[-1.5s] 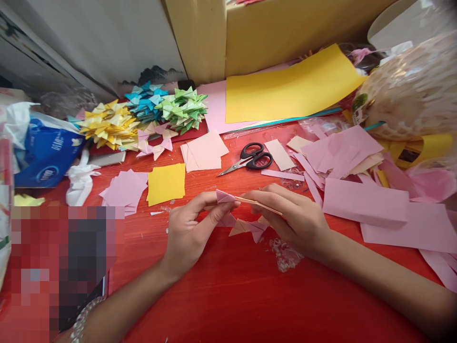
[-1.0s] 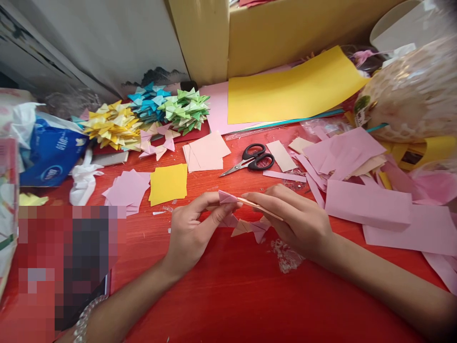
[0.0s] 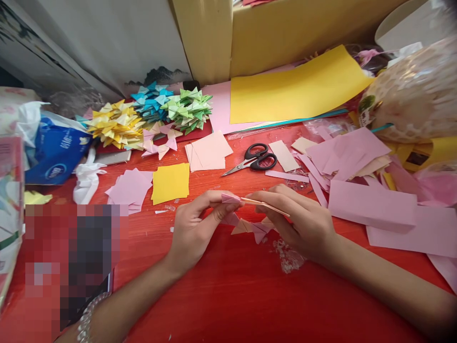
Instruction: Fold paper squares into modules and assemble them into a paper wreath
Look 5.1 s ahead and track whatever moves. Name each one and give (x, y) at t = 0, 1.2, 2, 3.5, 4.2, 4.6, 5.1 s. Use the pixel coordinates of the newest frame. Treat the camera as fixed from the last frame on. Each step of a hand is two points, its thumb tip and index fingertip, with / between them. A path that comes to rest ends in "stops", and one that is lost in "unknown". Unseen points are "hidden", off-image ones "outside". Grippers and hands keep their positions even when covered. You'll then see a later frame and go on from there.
pink and peach paper wreath: (251, 215) (253, 223) (248, 217) (245, 220) (241, 219) (240, 219) (255, 202)
left hand: (234, 204)/(240, 203) (233, 197)/(237, 199) (229, 191)/(234, 195) (233, 197)/(245, 197) (234, 196)/(244, 194) (234, 193)/(242, 195) (233, 195)/(229, 183)
right hand: (262, 206)/(248, 205) (253, 200)/(240, 191) (255, 205)/(247, 193) (252, 200)/(251, 215) (255, 193)/(253, 206) (254, 195)/(252, 204) (268, 175)/(258, 173)

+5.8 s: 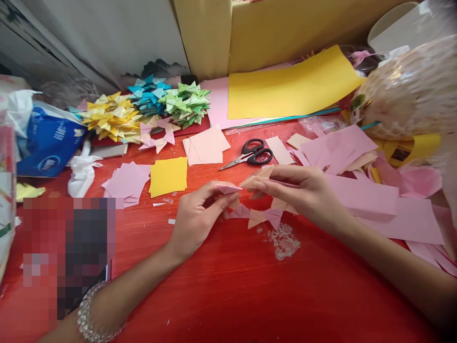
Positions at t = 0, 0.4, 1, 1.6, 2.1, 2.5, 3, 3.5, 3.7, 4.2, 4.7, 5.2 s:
pink and peach paper wreath: (256, 198) (254, 200) (253, 204) (254, 204) (254, 204) (253, 204) (254, 204) (252, 207) (251, 212) (251, 216) (252, 196) (254, 204)
left hand: (236, 195)/(238, 193) (235, 199)/(240, 194) (234, 200)/(240, 196) (236, 200)/(241, 195) (236, 200)/(243, 198) (235, 200)/(242, 196) (234, 200)/(242, 198) (231, 195)/(240, 204) (236, 196)/(242, 207) (239, 196)/(237, 214) (236, 189)/(235, 192) (238, 192)/(237, 202)
right hand: (259, 184)/(250, 191) (258, 190)/(247, 192) (260, 197)/(249, 196) (262, 197)/(249, 192) (261, 197)/(250, 192) (261, 195)/(248, 193) (259, 194)/(247, 193) (255, 193)/(245, 197) (251, 197)/(243, 204) (248, 198)/(240, 205) (257, 178)/(250, 181) (256, 177)/(258, 195)

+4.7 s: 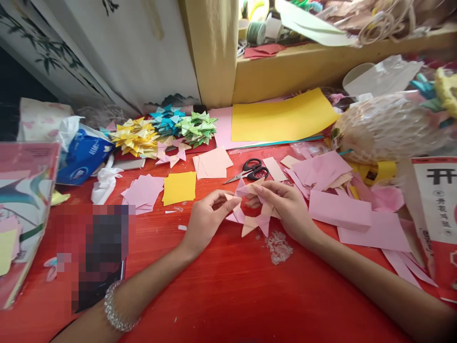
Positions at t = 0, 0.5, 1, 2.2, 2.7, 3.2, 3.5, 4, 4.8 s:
pink and peach paper wreath: (252, 206) (254, 212) (240, 187) (245, 215) stops
left hand: (239, 200)/(238, 203) (241, 202)/(239, 210) (225, 189)/(224, 187) (236, 200)/(236, 195) (236, 204)/(237, 200) (236, 204)/(237, 200) (236, 204)/(236, 200) (236, 204)/(239, 201) (236, 209)/(241, 204)
right hand: (256, 191)/(250, 194) (255, 190)/(257, 205) (256, 188)/(254, 193) (252, 205)/(245, 201) (260, 209)/(249, 206) (260, 208)/(247, 206) (260, 209)/(247, 207) stops

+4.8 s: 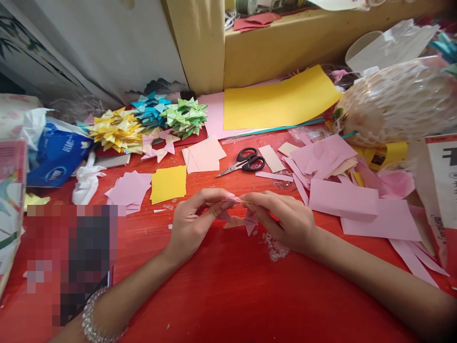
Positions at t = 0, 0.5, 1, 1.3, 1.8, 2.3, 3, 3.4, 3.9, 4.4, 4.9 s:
left hand: (227, 205)/(232, 199) (229, 209)/(232, 203) (228, 209)/(233, 203) (228, 208)/(231, 204) (228, 209)/(232, 204) (228, 210)/(235, 205) (228, 209)/(233, 203) (227, 211)/(233, 203) (229, 212)/(229, 204) (229, 212)/(227, 206) (231, 213)/(229, 208)

